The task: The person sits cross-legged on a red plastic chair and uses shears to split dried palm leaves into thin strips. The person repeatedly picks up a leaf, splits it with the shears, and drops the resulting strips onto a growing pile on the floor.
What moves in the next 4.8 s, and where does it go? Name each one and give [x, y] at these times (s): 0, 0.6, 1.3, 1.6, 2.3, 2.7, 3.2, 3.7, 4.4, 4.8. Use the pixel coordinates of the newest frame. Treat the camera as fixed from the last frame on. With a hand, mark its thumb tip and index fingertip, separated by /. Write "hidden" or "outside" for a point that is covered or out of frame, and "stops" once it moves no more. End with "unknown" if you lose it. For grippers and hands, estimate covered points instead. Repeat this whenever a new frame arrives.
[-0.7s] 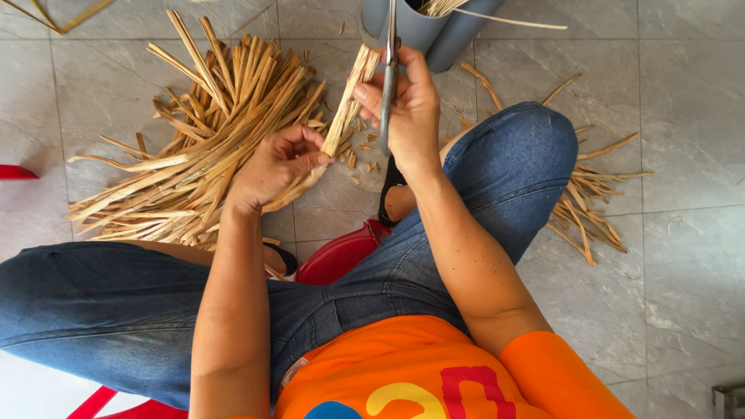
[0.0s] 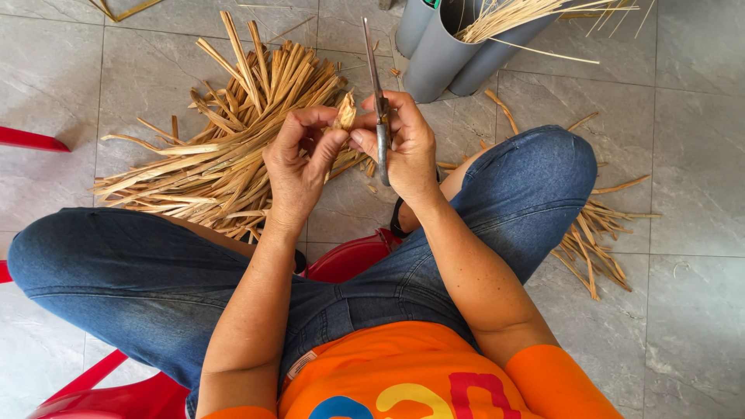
metal shears: [381, 111] [351, 122] [336, 130] [334, 128] [408, 92] [495, 94] [641, 177] outside [659, 187] [417, 73]
dried palm leaf strip: [346, 119] [321, 137] [325, 145] [324, 144] [359, 136] [425, 111] [617, 178] outside hidden hidden
left hand: [343, 132]/[332, 119] [311, 119]/[309, 111] [313, 120]/[311, 112] [310, 119]/[309, 108] [336, 135]/[339, 117] [363, 162]/[367, 150] [321, 143]/[318, 126] [309, 144]/[312, 131] [281, 149]/[274, 140] [306, 145]/[298, 141]
right hand: [356, 132]/[367, 103] [330, 166]/[351, 110] [322, 174]/[337, 130] [326, 171]/[337, 132] [370, 126]/[374, 105] [456, 98]/[464, 82] unknown

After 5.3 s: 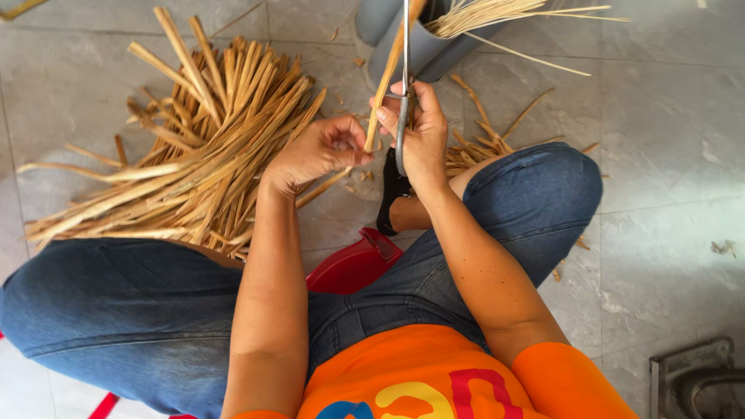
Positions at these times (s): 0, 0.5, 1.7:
metal shears: [405, 91] [398, 123] [367, 181]
dried palm leaf strip: [382, 93] [370, 109] [347, 163]
left hand: [368, 159]/[362, 147] [371, 76]/[365, 46] [346, 175]/[330, 165]
right hand: [378, 110]/[393, 91] [371, 139]/[387, 116] [341, 220]/[365, 157]

